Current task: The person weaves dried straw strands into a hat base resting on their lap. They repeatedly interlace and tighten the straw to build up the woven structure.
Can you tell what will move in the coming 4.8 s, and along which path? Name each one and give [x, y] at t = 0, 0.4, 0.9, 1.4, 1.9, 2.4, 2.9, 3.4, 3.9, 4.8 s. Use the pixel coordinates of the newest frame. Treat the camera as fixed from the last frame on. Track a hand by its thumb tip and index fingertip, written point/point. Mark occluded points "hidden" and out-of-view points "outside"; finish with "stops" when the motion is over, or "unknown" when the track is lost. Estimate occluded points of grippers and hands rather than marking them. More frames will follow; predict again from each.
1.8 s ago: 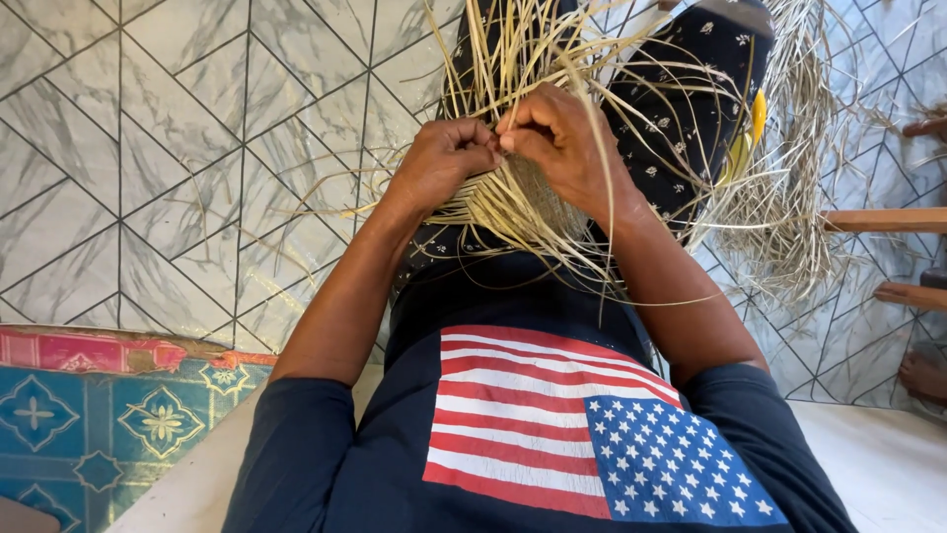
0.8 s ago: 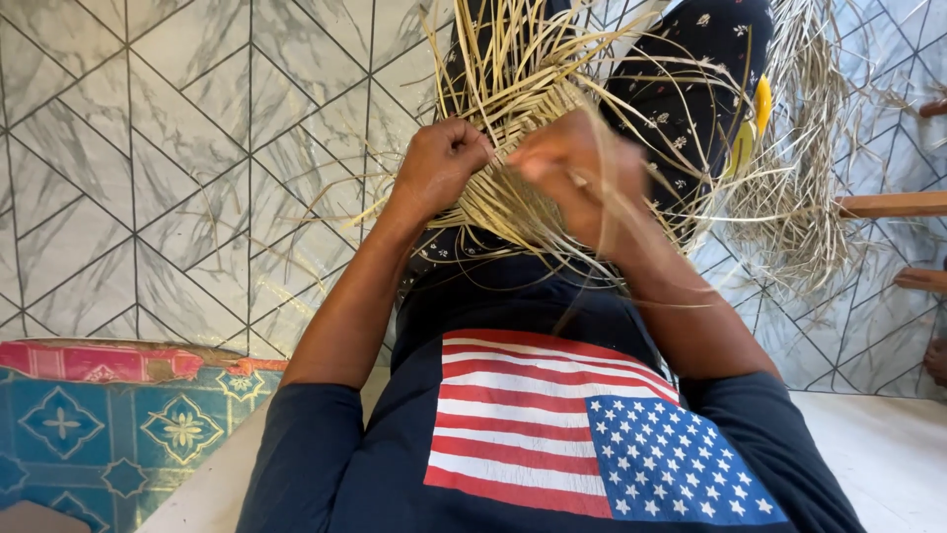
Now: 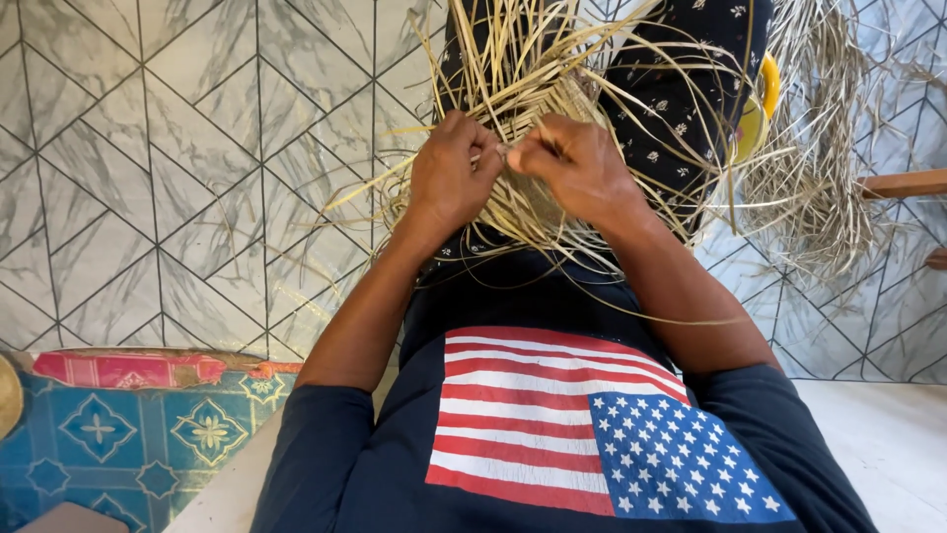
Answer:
left hand: [500, 151]/[488, 153] [500, 160]/[492, 160] [496, 156]/[489, 160] [499, 152]/[490, 158] [510, 151]/[493, 160] [520, 146]/[502, 154] [509, 144]/[494, 158] [509, 143]/[498, 153] [514, 135]/[513, 145] [512, 121]/[496, 150]
right hand: [518, 154]/[526, 170] [530, 129]/[531, 118] [507, 125]/[511, 137] [525, 174]/[533, 167] [543, 155]/[539, 156] [529, 121]/[523, 146] [518, 117]/[523, 107] [531, 169]/[538, 165] [544, 161]/[557, 157] [546, 140]/[564, 129]

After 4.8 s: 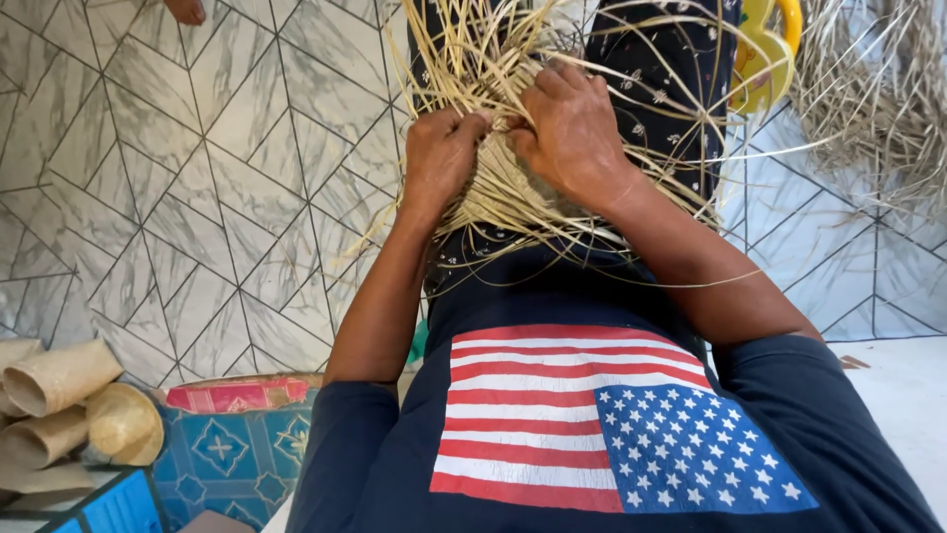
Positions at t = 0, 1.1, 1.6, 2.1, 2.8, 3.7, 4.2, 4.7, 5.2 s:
partly woven straw hat base: [518, 145] [528, 144] [515, 156] [498, 163] [499, 165] [491, 161] [489, 166] stops
left hand: [483, 119]/[472, 151] [487, 120]/[489, 117] [449, 53]/[453, 56] [365, 104]/[392, 154] [450, 179]/[439, 177] [444, 167]/[459, 158] [452, 156]/[445, 149] [441, 128]/[438, 137] [477, 167]/[457, 176]
right hand: [519, 130]/[536, 116] [805, 265]/outside [506, 197]/[512, 164] [516, 160]/[512, 157] [458, 168]/[460, 160] [497, 167]/[497, 160] [479, 131]/[478, 128] [467, 135]/[482, 133] [479, 140]/[494, 139]

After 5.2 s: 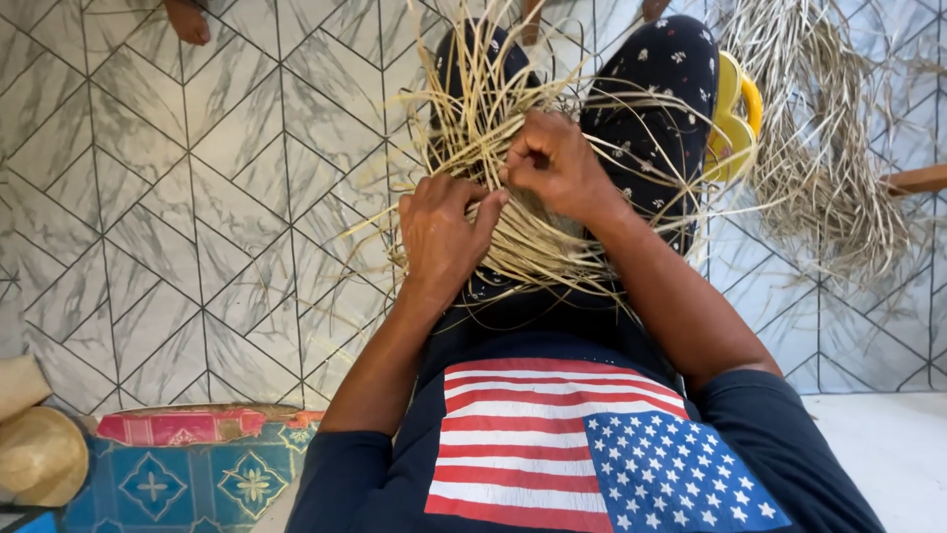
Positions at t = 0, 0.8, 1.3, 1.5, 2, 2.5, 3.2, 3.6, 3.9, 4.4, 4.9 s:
partly woven straw hat base: [515, 200] [545, 198] [539, 189] [526, 195] [519, 197] stops
left hand: [503, 194]/[483, 201] [505, 191]/[499, 193] [458, 218]/[427, 232] [498, 331]/[540, 308] [486, 195]/[471, 198] [480, 203]/[475, 197] [475, 201]/[469, 197] [468, 205]/[470, 199] [471, 208]/[468, 206] [469, 212]/[473, 213] [469, 206]/[472, 204]
right hand: [504, 172]/[517, 173] [404, 318]/[410, 317] [435, 296]/[423, 287] [549, 162]/[532, 159] [517, 175]/[522, 175] [505, 196]/[517, 201] [485, 164]/[498, 178] [468, 185]/[493, 186] [458, 191]/[485, 189] [509, 203]/[504, 206] [488, 201]/[497, 205]

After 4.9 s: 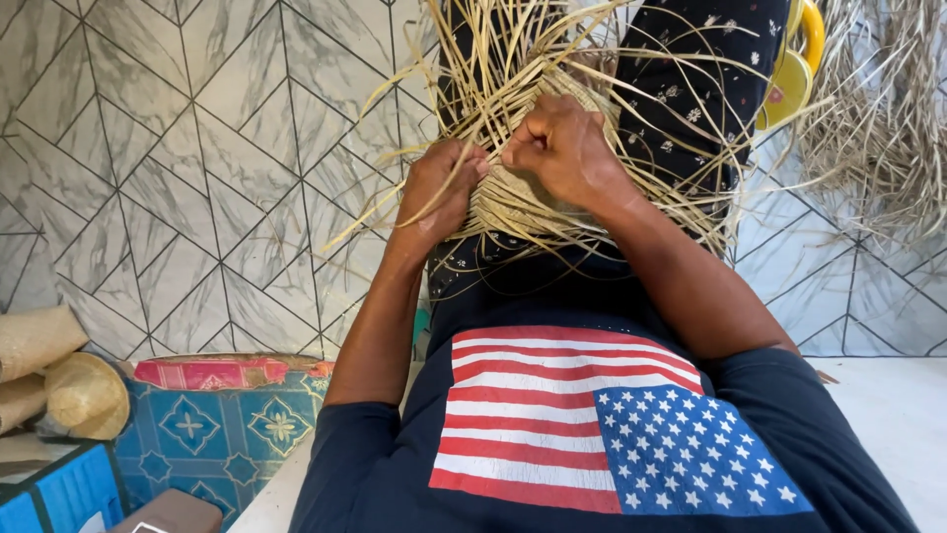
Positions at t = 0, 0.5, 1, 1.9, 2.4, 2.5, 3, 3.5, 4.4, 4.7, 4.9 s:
left hand: [484, 162]/[486, 159] [479, 169]/[481, 161] [483, 163]/[478, 170] [477, 170]/[475, 172] [482, 175]/[485, 165] [483, 172]/[487, 165] [474, 167]/[476, 170] [470, 158]/[476, 154] [494, 162]/[496, 161] [494, 166]/[491, 165] [513, 165]/[494, 161]
right hand: [505, 157]/[515, 161] [510, 191]/[526, 199] [526, 139]/[499, 145] [441, 151]/[449, 154] [478, 140]/[462, 135] [488, 137]/[466, 135] [464, 134]/[457, 138] [493, 189]/[493, 194] [515, 189]/[526, 189] [516, 181]/[532, 190] [493, 125]/[506, 153]

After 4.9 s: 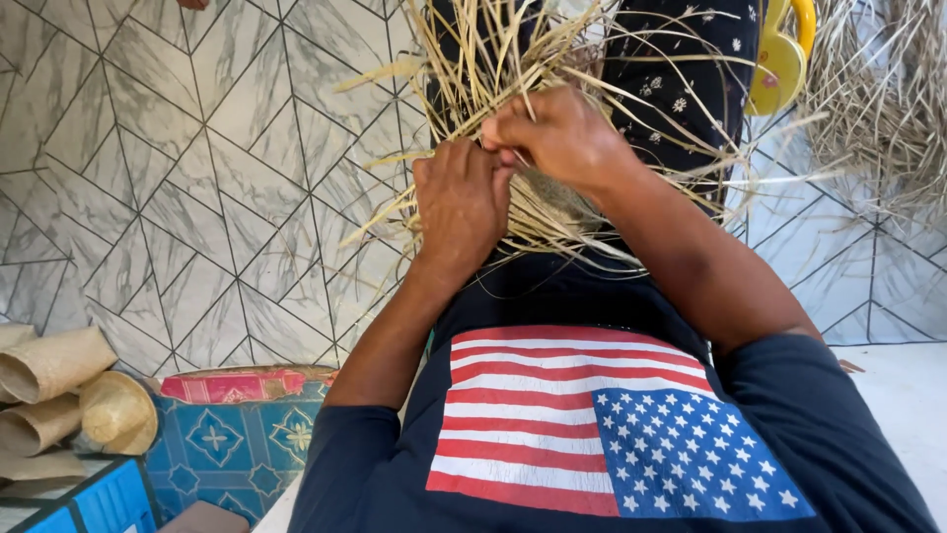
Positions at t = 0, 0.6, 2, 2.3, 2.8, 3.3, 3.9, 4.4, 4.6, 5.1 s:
left hand: [511, 166]/[493, 162] [485, 164]/[482, 174] [499, 151]/[492, 162] [498, 146]/[488, 162] [499, 148]/[488, 163] [493, 151]/[482, 164] [497, 140]/[500, 152] [500, 146]/[500, 156] [520, 146]/[502, 154] [498, 122]/[489, 149]
right hand: [488, 128]/[503, 155] [490, 145]/[506, 135] [512, 176]/[533, 197] [523, 148]/[520, 166] [503, 114]/[511, 108] [484, 115]/[494, 108] [543, 126]/[533, 123] [526, 162]/[535, 173] [521, 116]/[540, 148] [534, 139]/[544, 128]

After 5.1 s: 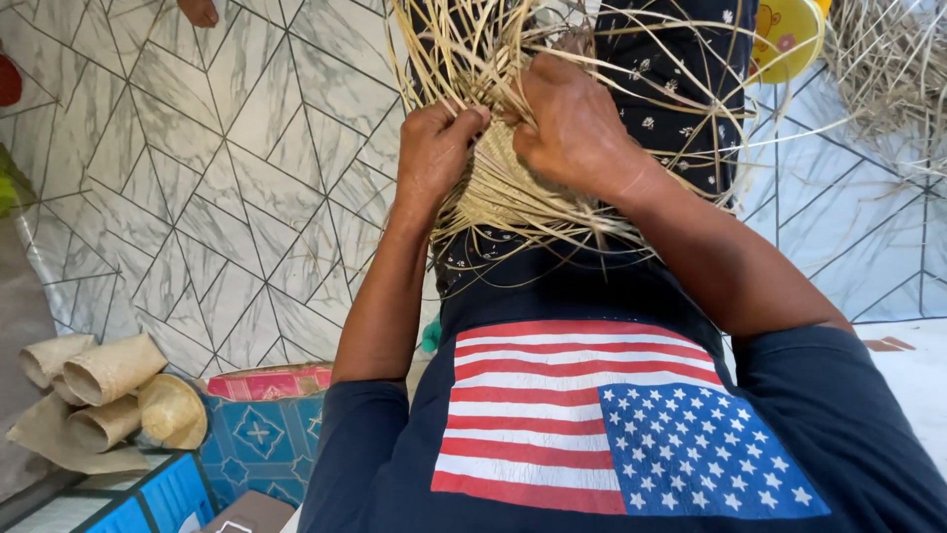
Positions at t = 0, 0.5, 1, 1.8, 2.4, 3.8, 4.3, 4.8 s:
partly woven straw hat base: [524, 145] [521, 140] [538, 139] [516, 132] [507, 147] [498, 156] [502, 153] [506, 156]
left hand: [483, 110]/[477, 138] [477, 116]/[480, 141] [489, 120]/[484, 139] [489, 108]/[492, 116] [303, 28]/[311, 26] [462, 153]/[461, 153] [473, 147]/[465, 150] [457, 155]/[462, 156]
right hand: [520, 124]/[530, 112] [524, 133]/[531, 115] [649, 93]/[682, 43] [499, 192]/[486, 136] [528, 182]/[513, 146] [493, 156]/[493, 156] [488, 161]/[490, 158] [480, 173]/[491, 169]

